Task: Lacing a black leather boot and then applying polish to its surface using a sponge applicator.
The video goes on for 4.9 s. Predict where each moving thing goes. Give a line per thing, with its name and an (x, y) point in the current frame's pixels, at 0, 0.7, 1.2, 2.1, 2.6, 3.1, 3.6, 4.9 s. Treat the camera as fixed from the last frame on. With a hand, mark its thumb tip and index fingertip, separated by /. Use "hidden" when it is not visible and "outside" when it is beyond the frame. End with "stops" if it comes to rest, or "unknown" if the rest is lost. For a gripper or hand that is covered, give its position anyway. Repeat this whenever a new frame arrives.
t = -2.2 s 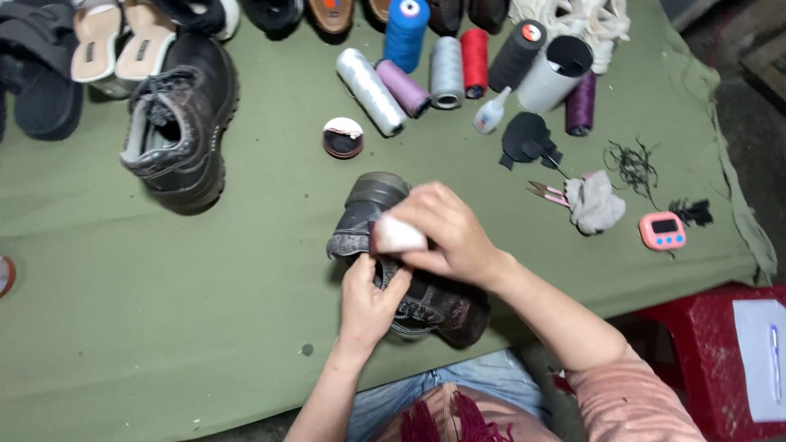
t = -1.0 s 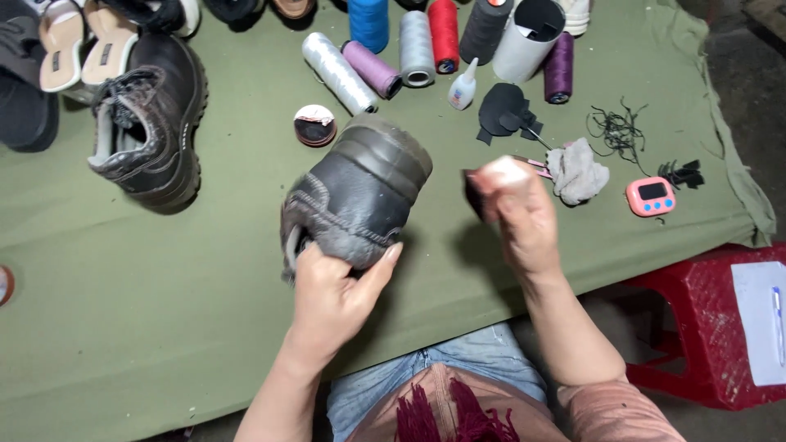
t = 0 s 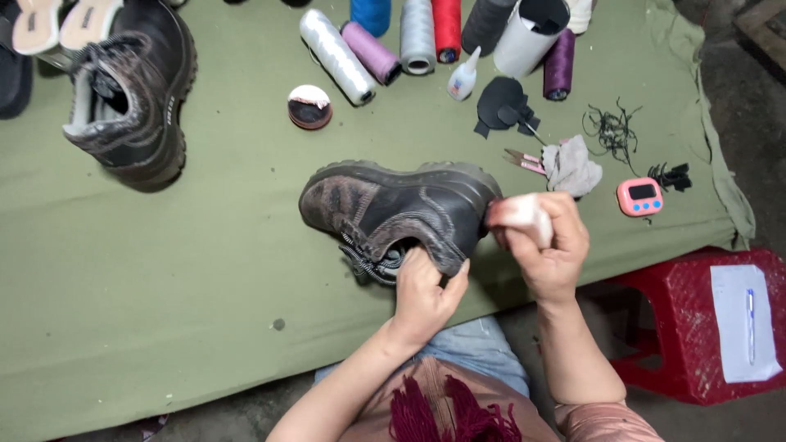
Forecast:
black leather boot: (399, 219) (394, 247) (397, 240) (410, 243) (415, 227) (440, 244) (439, 249) (388, 228)
white polish-stained sponge applicator: (518, 216) (475, 254) (470, 204) (309, 92) (455, 141) (450, 190) (449, 229) (416, 166)
left hand: (464, 262)/(460, 260) (456, 332)/(442, 306) (416, 334)/(407, 329) (444, 332)/(401, 282) (412, 323)/(419, 290) (463, 310)/(455, 316) (461, 313)/(463, 316) (398, 316)/(379, 277)
right hand: (494, 230)/(508, 212) (466, 264)/(468, 246) (460, 221)/(466, 204) (320, 104)/(307, 84) (452, 150)/(455, 124) (454, 193)/(448, 167) (450, 232)/(441, 205) (416, 171)/(419, 147)

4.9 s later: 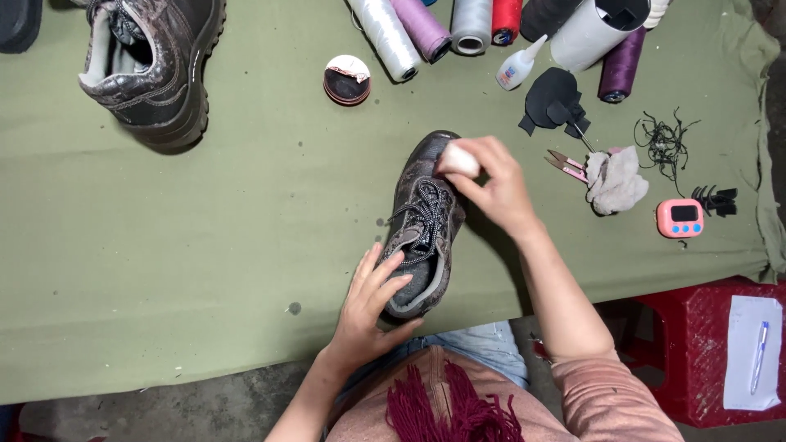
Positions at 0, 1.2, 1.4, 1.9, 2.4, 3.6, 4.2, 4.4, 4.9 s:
black leather boot: (422, 227) (425, 221) (426, 219) (428, 221) (427, 222) (429, 218) (433, 208) (428, 193) (420, 196)
white polish-stained sponge applicator: (457, 161) (475, 176) (489, 173) (502, 190) (497, 201) (502, 205) (556, 204) (530, 207) (492, 184)
left hand: (422, 320)/(408, 279) (410, 247)/(430, 218) (413, 242)/(417, 233) (413, 261)/(423, 242) (421, 244)/(421, 241) (430, 307)/(432, 280) (406, 222)/(398, 195) (388, 212)/(379, 188) (367, 207)/(361, 191)
right hand: (456, 167)/(463, 141) (465, 184)/(478, 158) (474, 185)/(486, 162) (493, 196)/(499, 175) (495, 206)/(503, 185) (496, 210)/(503, 193) (547, 205)/(561, 185) (518, 219)/(544, 196) (465, 204)/(490, 175)

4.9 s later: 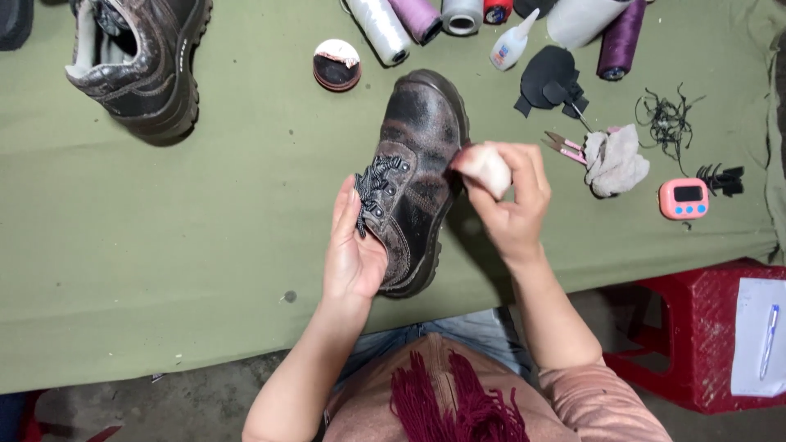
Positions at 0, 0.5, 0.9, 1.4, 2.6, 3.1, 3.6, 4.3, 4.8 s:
black leather boot: (411, 184) (394, 183) (389, 179) (385, 182) (393, 218) (417, 245) (418, 248) (421, 255) (416, 156)
white polish-stained sponge applicator: (481, 168) (422, 189) (430, 212) (454, 168) (554, 169) (345, 60) (446, 115) (490, 145) (551, 180)
left hand: (357, 196)/(352, 180) (338, 177)/(339, 167) (331, 170)/(345, 163) (322, 169)/(338, 161) (414, 287)/(434, 270) (457, 272)/(458, 199) (457, 242)/(456, 205) (405, 172)/(407, 155) (407, 194)/(415, 169)
right hand: (454, 190)/(479, 159) (412, 206)/(418, 172) (422, 228)/(424, 196) (432, 197)/(439, 170) (546, 175)/(568, 142) (353, 74)/(340, 48) (434, 132)/(436, 90) (492, 148)/(493, 127) (540, 212)/(563, 143)

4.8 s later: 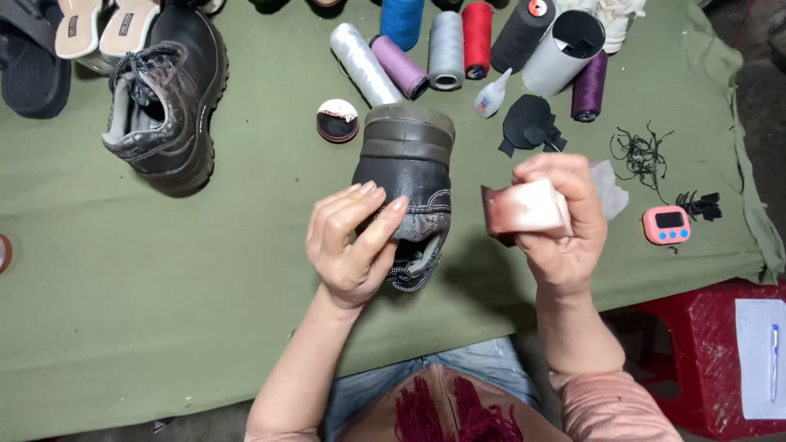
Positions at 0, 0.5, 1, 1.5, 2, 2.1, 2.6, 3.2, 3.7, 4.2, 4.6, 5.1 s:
black leather boot: (405, 194) (416, 205) (428, 209) (433, 212) (435, 201) (427, 210) (393, 299) (350, 298) (335, 300) (390, 286) (429, 231) (431, 225)
white polish-stained sponge applicator: (524, 210) (497, 162) (488, 169) (429, 179) (492, 144) (513, 181) (430, 301) (410, 294) (417, 243) (507, 212) (512, 208) (471, 243)
left hand: (399, 227)/(405, 205) (414, 252)/(422, 237) (434, 238)/(440, 248) (437, 242)/(448, 246) (415, 267)/(390, 190) (401, 247)/(373, 179) (351, 255)/(347, 189) (317, 250)/(331, 225) (256, 265)/(268, 242) (333, 304)/(316, 296) (439, 309)/(444, 300) (428, 310)/(409, 247)
right hand: (516, 238)/(532, 178) (478, 177)/(485, 131) (464, 176)/(463, 160) (426, 178)/(422, 145) (498, 164)/(501, 106) (517, 203)/(511, 138) (447, 318)/(425, 260) (412, 304)/(409, 263) (406, 266)/(408, 237) (502, 212)/(499, 202) (508, 212)/(512, 195) (467, 246)/(475, 228)

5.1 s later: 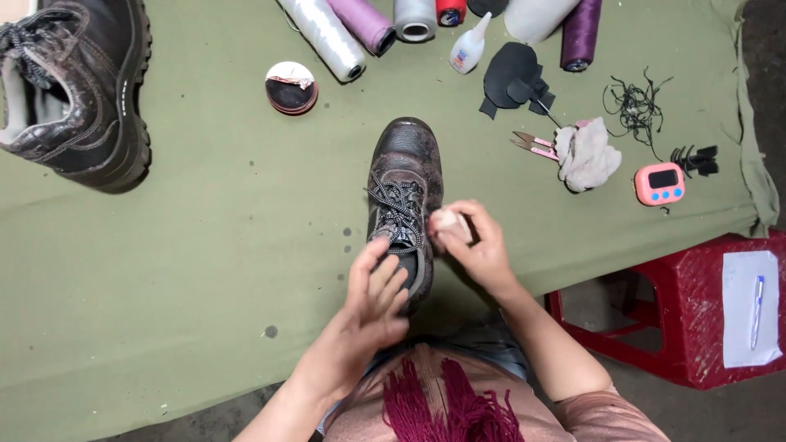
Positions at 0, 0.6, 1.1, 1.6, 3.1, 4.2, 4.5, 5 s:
white polish-stained sponge applicator: (450, 226) (458, 183) (457, 150) (431, 104) (305, 83) (412, 145) (413, 128) (415, 137)
left hand: (401, 317)/(378, 243) (394, 227)/(375, 194) (395, 232)/(375, 197) (398, 233)/(377, 195) (395, 235)/(376, 197) (397, 230)/(370, 193) (396, 230)/(369, 193) (387, 226)/(370, 195)
right hand: (445, 230)/(453, 210) (447, 187)/(454, 169) (450, 155)/(462, 132) (420, 124)/(427, 88) (309, 99)/(301, 65) (413, 152)/(417, 122) (409, 141)/(414, 111) (412, 148)/(417, 117)

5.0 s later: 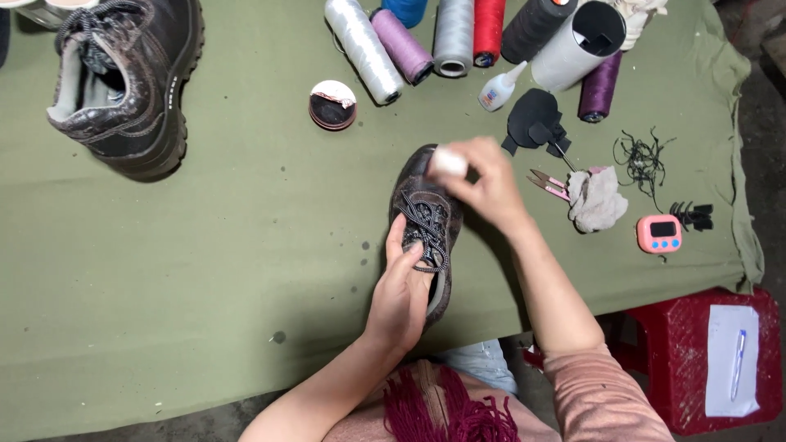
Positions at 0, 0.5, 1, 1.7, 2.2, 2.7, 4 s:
black leather boot: (426, 228) (425, 233) (427, 236) (429, 234) (374, 231) (381, 255) (368, 232)
white polish-stained sponge applicator: (447, 163) (429, 162) (412, 161) (475, 185) (558, 201) (483, 201) (430, 227)
left hand: (421, 244)/(401, 213) (407, 241)/(399, 213) (405, 240)/(400, 213) (418, 246)/(405, 215) (414, 268)/(426, 240) (422, 292)/(444, 279) (403, 272)/(387, 230)
right hand: (443, 173)/(452, 146) (425, 167)/(435, 139) (411, 169)/(416, 140) (469, 193)/(481, 171) (559, 197)/(557, 197) (466, 211)/(488, 193) (429, 229)/(448, 202)

